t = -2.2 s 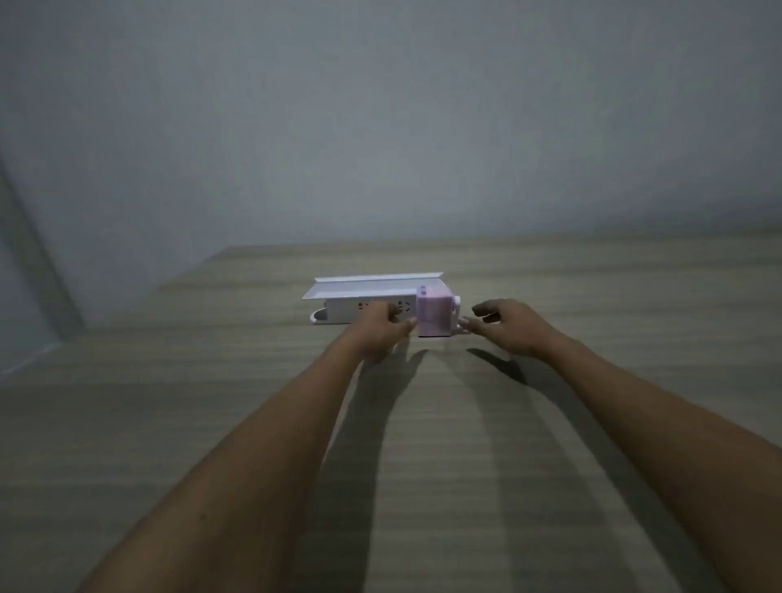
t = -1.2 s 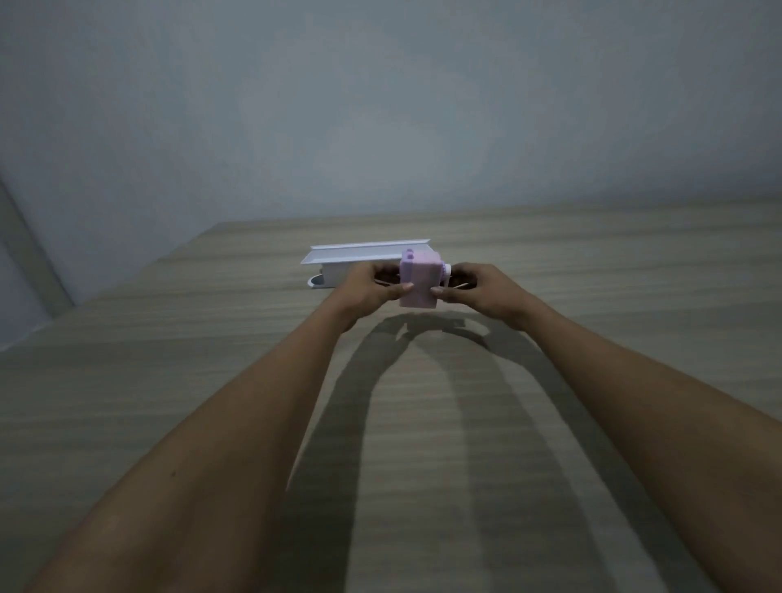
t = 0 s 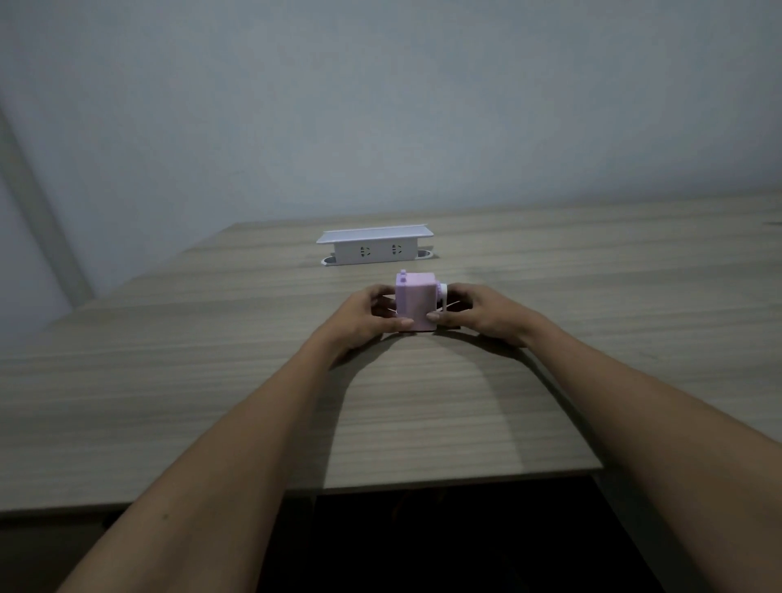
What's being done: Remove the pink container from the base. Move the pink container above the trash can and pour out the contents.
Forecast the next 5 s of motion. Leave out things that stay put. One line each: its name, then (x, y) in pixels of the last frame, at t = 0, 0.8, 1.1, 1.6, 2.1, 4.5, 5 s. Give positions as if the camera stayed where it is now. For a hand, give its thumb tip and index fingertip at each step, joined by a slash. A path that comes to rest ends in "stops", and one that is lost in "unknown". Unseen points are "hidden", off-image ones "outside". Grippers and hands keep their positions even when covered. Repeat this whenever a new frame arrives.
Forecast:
small pink shavings container: (411, 320) (367, 249) (474, 222) (731, 232) outside outside outside
left hand: (407, 330)/(400, 297) (362, 266)/(351, 241) (463, 239)/(452, 212) (720, 252)/(697, 233) outside outside outside
right hand: (433, 317)/(428, 301) (434, 253)/(443, 217) (491, 238)/(485, 218) (759, 249)/(737, 226) outside unknown

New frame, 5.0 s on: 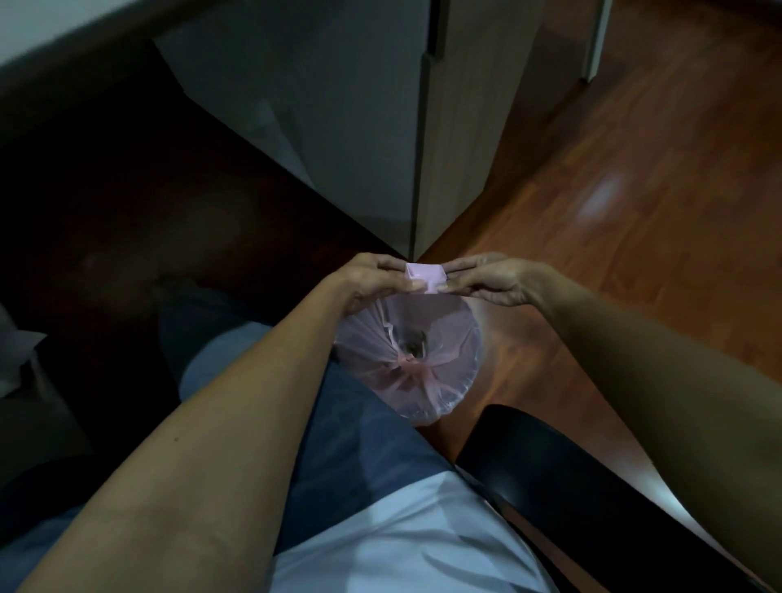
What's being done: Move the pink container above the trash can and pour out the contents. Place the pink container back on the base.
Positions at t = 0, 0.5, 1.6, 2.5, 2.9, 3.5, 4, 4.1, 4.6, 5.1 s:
small pink shavings container: (425, 278) (439, 141) hidden outside outside outside outside outside outside outside
left hand: (416, 294)/(410, 280) (429, 172)/(418, 135) unknown
right hand: (452, 292)/(438, 279) (461, 180)/(450, 141) unknown

